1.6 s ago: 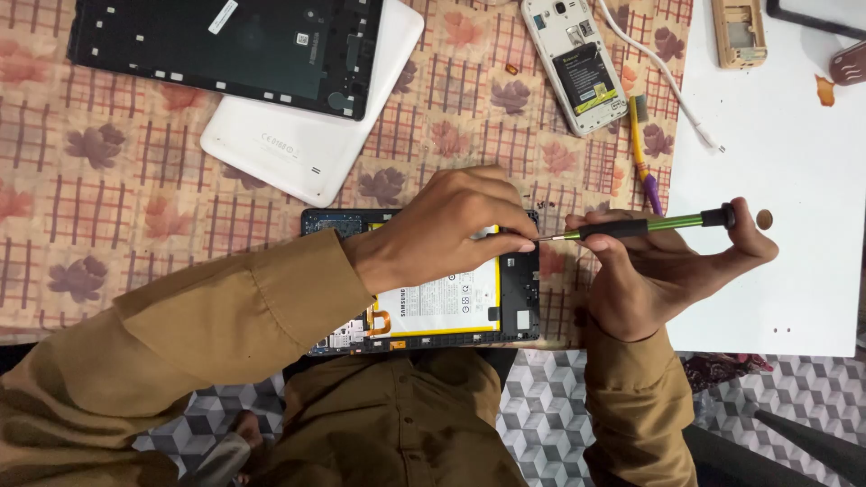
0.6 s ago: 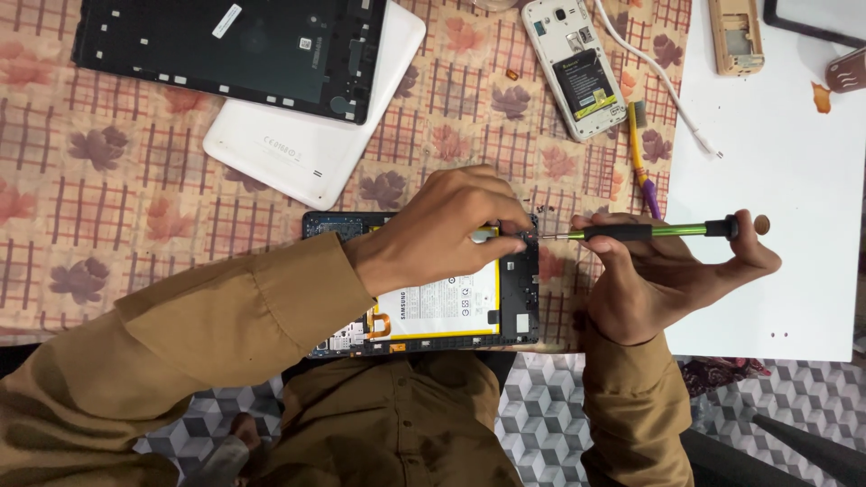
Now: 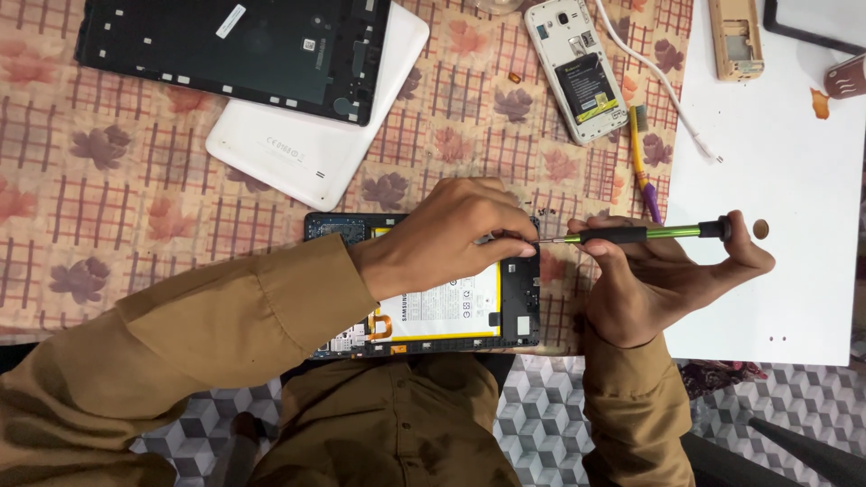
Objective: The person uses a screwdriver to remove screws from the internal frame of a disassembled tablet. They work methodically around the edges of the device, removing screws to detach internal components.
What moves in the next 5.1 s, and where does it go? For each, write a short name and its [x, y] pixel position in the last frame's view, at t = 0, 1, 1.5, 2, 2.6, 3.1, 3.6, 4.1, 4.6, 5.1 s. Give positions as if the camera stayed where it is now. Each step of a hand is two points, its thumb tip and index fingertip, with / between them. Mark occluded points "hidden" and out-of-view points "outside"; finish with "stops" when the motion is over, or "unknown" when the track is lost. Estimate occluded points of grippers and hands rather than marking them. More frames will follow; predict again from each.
green and black precision screwdriver: [636, 235] [639, 239] [635, 239] [630, 240] [620, 244] [604, 240] [585, 238] [590, 236] [586, 239] [577, 239]
left hand: [528, 257]/[529, 241] [528, 257]/[529, 248] [528, 256]/[529, 247] [532, 266]/[529, 243] [498, 293]/[521, 219] [495, 290]/[519, 218] [495, 291]/[516, 219] [497, 291]/[520, 212] [505, 269]/[520, 217] [507, 266]/[521, 221]
right hand: [595, 236]/[733, 214] [600, 231]/[731, 221] [602, 234]/[725, 224] [593, 233]/[712, 227] [591, 240]/[696, 236] [570, 241]/[676, 233] [552, 243]/[639, 222] [539, 237]/[639, 223] [535, 238]/[643, 224] [534, 244]/[628, 222]

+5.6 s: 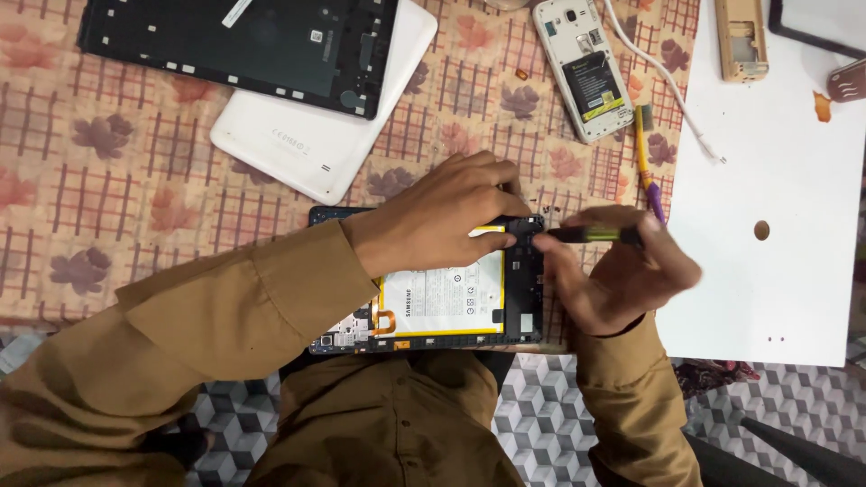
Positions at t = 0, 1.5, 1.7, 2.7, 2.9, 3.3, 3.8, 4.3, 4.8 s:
green and black precision screwdriver: [586, 234] [580, 235] [593, 223] [591, 221] [632, 224] [669, 212] [647, 200] stops
right hand: [542, 242]/[644, 224] [536, 239]/[628, 215] [543, 230]/[654, 210] [558, 234]/[646, 207] [581, 225]/[702, 207] [621, 210]/[746, 198] [607, 200]/[717, 185] stops

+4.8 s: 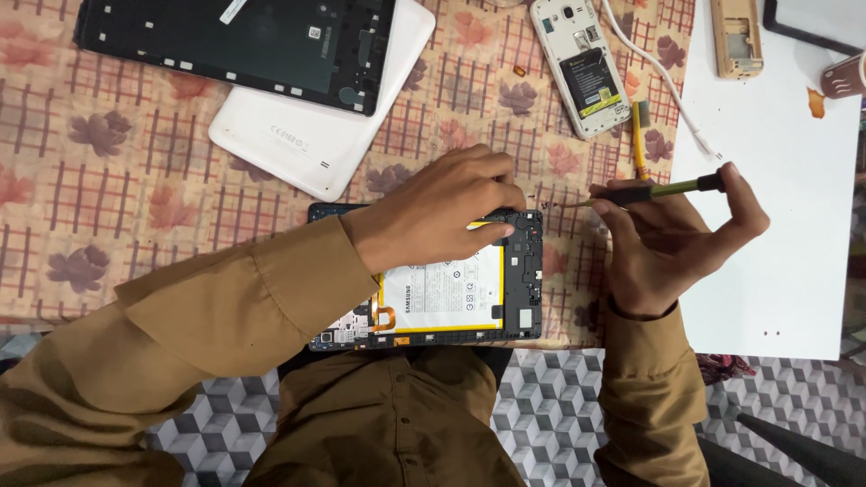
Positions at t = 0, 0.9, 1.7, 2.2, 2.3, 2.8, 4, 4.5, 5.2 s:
green and black precision screwdriver: [647, 192] [633, 205] [641, 212] [644, 221] [645, 221] [642, 223] [669, 222] [642, 231] [606, 204]
left hand: [507, 239]/[514, 210] [535, 254]/[544, 225] [533, 238]/[533, 234] [529, 239]/[530, 232] [527, 239]/[530, 232] [525, 240]/[528, 232] [507, 258]/[516, 211] [507, 243]/[512, 210] [499, 261]/[509, 213]
right hand: [609, 195]/[717, 178] [608, 213]/[705, 178] [606, 213]/[730, 190] [604, 214]/[743, 205] [603, 214]/[742, 204] [598, 222]/[748, 212] [628, 214]/[757, 212] [605, 231]/[737, 215] [573, 211]/[674, 187]

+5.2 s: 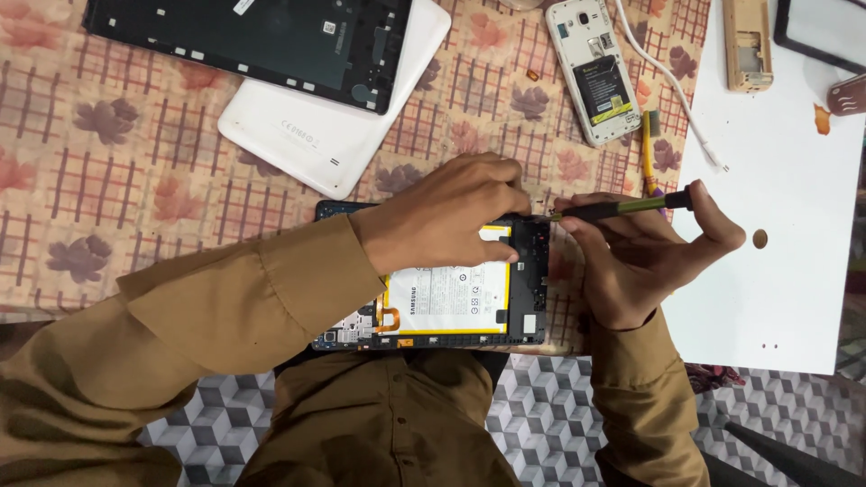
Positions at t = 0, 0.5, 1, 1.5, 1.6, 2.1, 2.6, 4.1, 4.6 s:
green and black precision screwdriver: [616, 208] [603, 215] [577, 217] [581, 218] [581, 216] [579, 210] [577, 219] [587, 208] [581, 211]
right hand: [582, 214]/[686, 195] [566, 218]/[665, 205] [541, 226]/[629, 206] [546, 220]/[636, 201] [551, 223]/[638, 201] [554, 223]/[642, 199] [547, 234]/[622, 215] [554, 222]/[645, 204] [548, 225]/[633, 203]

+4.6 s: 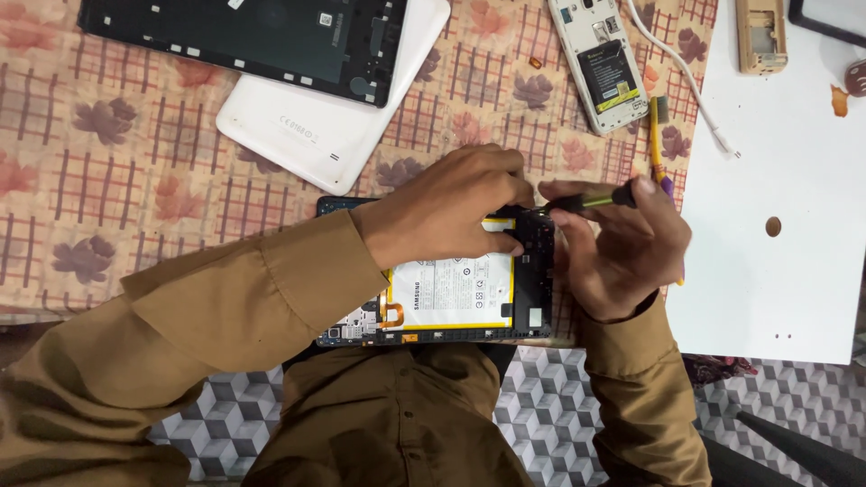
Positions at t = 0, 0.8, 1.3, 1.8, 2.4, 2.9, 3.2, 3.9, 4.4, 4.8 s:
green and black precision screwdriver: [585, 202] [586, 195] [587, 198] [586, 204] [595, 198] [603, 199] [688, 193] [650, 194] stops
right hand: [551, 217]/[638, 193] [558, 219]/[641, 186] [554, 218]/[641, 184] [548, 219]/[630, 195] [560, 207]/[658, 188] [583, 207]/[673, 193] [651, 190]/[766, 191] [632, 187]/[732, 183] stops

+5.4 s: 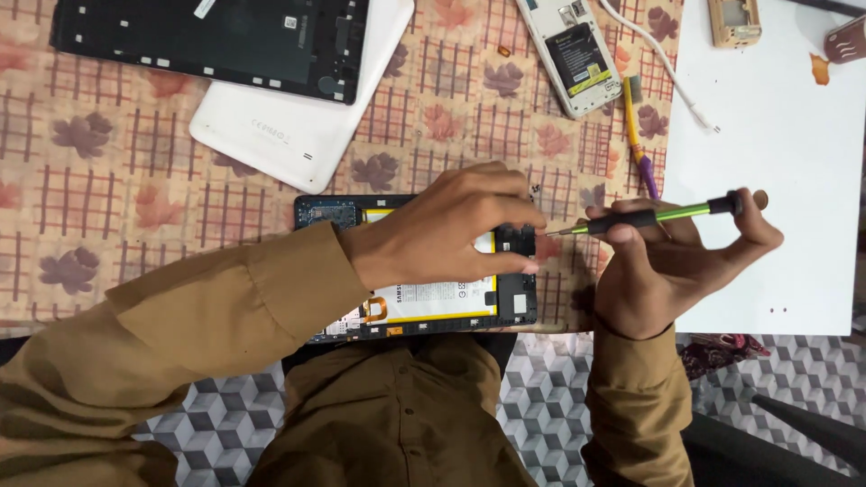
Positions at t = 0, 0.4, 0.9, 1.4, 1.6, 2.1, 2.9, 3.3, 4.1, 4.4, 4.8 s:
green and black precision screwdriver: [644, 218] [638, 232] [638, 235] [642, 241] stops
left hand: [526, 276]/[533, 231] [530, 266]/[525, 244] [529, 248]/[533, 241] [533, 250]/[546, 244] [533, 249]/[545, 244] [533, 247]/[548, 242] [537, 253]/[552, 247] [535, 257]/[548, 248] [533, 253]/[549, 234] stops
right hand: [613, 213]/[729, 206] [613, 226]/[721, 227] [613, 225]/[729, 235] [624, 233]/[723, 246] [624, 235]/[722, 245] [635, 232]/[730, 242] [624, 237]/[723, 248] stops

